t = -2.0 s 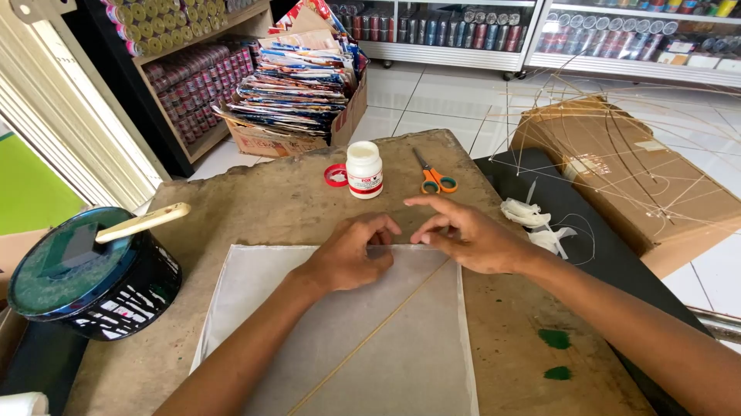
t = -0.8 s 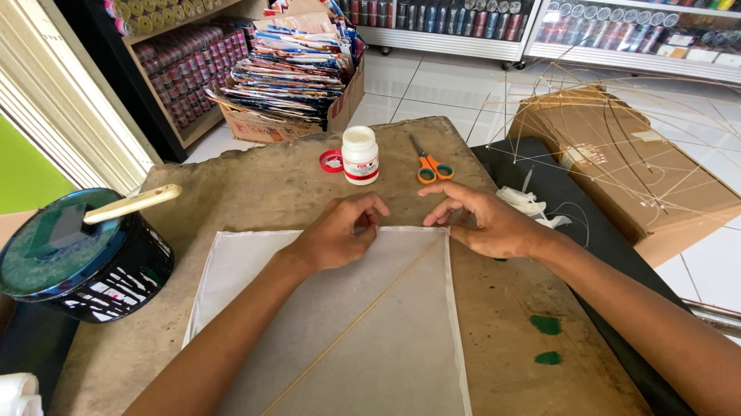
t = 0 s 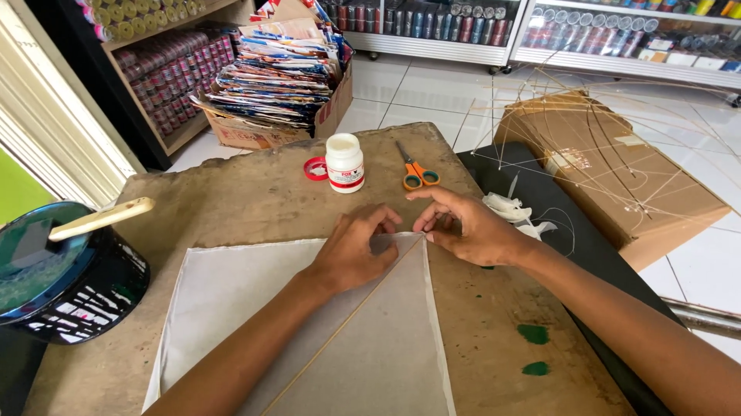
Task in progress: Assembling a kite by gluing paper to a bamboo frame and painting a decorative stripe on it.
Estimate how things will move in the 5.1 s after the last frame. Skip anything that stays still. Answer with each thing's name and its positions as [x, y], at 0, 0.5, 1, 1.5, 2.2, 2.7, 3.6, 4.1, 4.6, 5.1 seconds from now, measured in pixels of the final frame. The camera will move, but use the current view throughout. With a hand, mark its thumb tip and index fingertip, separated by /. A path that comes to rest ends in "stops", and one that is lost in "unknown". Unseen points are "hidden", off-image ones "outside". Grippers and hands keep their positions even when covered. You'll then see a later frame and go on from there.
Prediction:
left hand: [396, 246]/[398, 226] [387, 239]/[397, 230] [387, 241]/[396, 234] [389, 241]/[395, 235] [382, 241]/[387, 234] [381, 241]/[388, 235] [377, 241]/[386, 235] [371, 249]/[381, 230] [348, 245]/[359, 218] [347, 242]/[352, 232]
right hand: [430, 238]/[406, 198] [428, 238]/[407, 201] [427, 238]/[408, 201] [428, 237]/[405, 198] [429, 235]/[402, 197] [428, 237]/[398, 198] [438, 243]/[396, 207] [428, 244]/[393, 202] [384, 247]/[364, 200] [384, 240]/[364, 199]

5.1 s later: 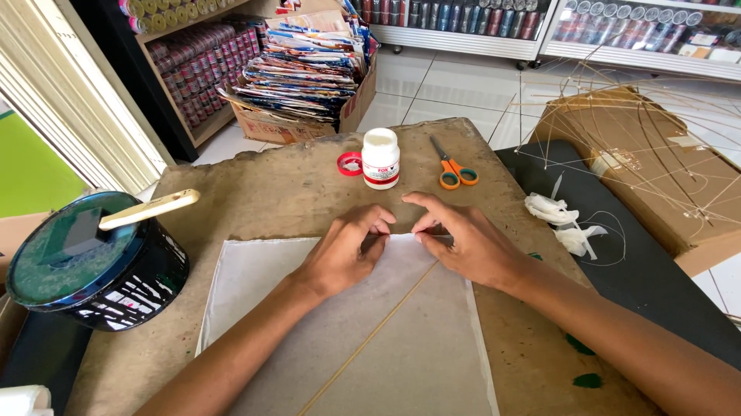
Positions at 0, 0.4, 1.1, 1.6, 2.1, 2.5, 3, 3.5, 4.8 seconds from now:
left hand: [385, 240]/[390, 230] [386, 237]/[390, 230] [381, 241]/[387, 228] [380, 241]/[388, 229] [380, 241]/[389, 230] [379, 242]/[384, 233] [378, 243]/[385, 234] [374, 244]/[385, 234] [341, 244]/[351, 226]
right hand: [425, 239]/[405, 197] [414, 245]/[403, 201] [412, 241]/[399, 206] [421, 243]/[410, 204] [419, 242]/[408, 205] [422, 249]/[405, 207] [431, 250]/[406, 208] [433, 252]/[404, 212] [406, 248]/[394, 215]

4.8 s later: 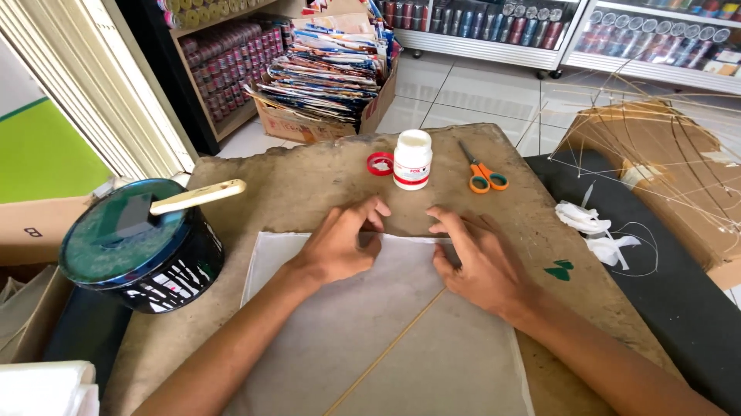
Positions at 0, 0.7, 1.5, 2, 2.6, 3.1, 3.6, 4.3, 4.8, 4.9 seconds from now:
white paper kite with bamboo frame: [376, 337] [397, 333] stops
left hand: [376, 240]/[386, 223] [365, 235]/[378, 217] [365, 236]/[376, 220] [373, 241]/[377, 218] [367, 239]/[372, 226] [364, 238]/[375, 227] [365, 238]/[377, 228] [363, 242]/[373, 232] [357, 236]/[370, 214] [353, 230]/[365, 207]
right hand: [439, 248]/[430, 214] [405, 243]/[390, 205] [401, 230]/[388, 211] [398, 234]/[389, 214] [399, 241]/[385, 219] [409, 241]/[386, 212] [406, 245]/[379, 214] [430, 240]/[419, 206] [457, 211]/[456, 180] [431, 219]/[430, 187]

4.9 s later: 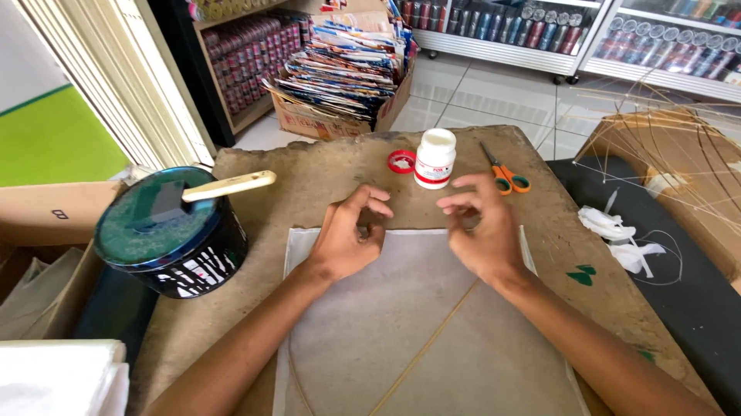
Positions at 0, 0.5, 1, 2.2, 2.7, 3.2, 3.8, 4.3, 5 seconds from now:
white paper kite with bamboo frame: [417, 332] [422, 335] [422, 333] [421, 331] [421, 331] [422, 332] [422, 332] [423, 333] [439, 336]
left hand: [375, 226]/[388, 204] [329, 240]/[340, 206] [329, 241]/[339, 211] [336, 239]/[348, 215] [336, 235]/[348, 219] [332, 243]/[349, 216] [326, 244]/[343, 212] [320, 249]/[335, 214] [321, 243]/[329, 208]
right hand: [454, 218]/[454, 186] [375, 238]/[363, 203] [369, 239]/[355, 206] [388, 244]/[365, 209] [394, 244]/[361, 215] [397, 246]/[367, 215] [399, 245]/[370, 203] [404, 233]/[392, 192] [396, 242]/[385, 204]

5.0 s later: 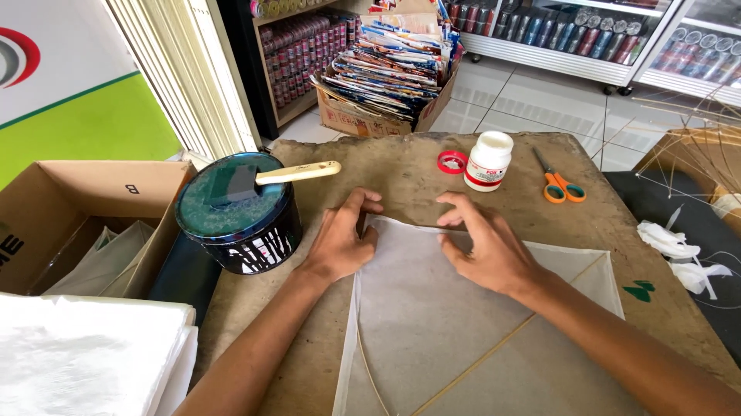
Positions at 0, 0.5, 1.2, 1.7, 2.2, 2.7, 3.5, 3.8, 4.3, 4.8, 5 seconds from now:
left hand: [371, 235]/[381, 202] [367, 231]/[379, 200] [364, 231]/[380, 200] [364, 234]/[383, 201] [360, 232]/[379, 204] [364, 227]/[376, 217] [359, 234]/[377, 211] [356, 235]/[368, 207] [357, 233]/[371, 211] stops
right hand: [445, 240]/[438, 203] [398, 234]/[388, 199] [399, 234]/[383, 201] [399, 234]/[385, 201] [408, 237]/[393, 199] [409, 240]/[390, 197] [419, 240]/[396, 190] [420, 236]/[403, 185] [439, 219]/[421, 169] [447, 234]/[412, 192] [464, 234]/[429, 191]

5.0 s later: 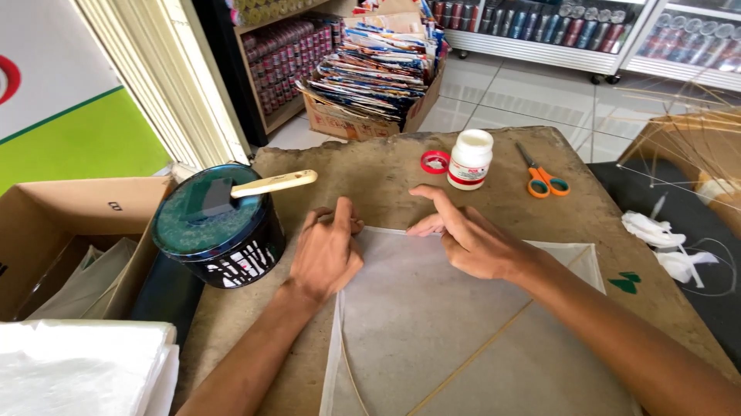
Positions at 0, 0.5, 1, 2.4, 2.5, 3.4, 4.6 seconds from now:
white paper kite with bamboo frame: [468, 336] [468, 340] [479, 351] [480, 358] [480, 356] [473, 383] [476, 361]
left hand: [346, 239]/[357, 221] [355, 244]/[364, 225] [389, 259]/[391, 260] outside outside [420, 388]/[415, 384] [335, 265]/[340, 258]
right hand: [448, 236]/[411, 194] [474, 237]/[461, 194] [493, 279]/[480, 255] [485, 359]/[463, 346] [484, 360]/[459, 349] [471, 366]/[471, 368] [362, 233]/[345, 214]

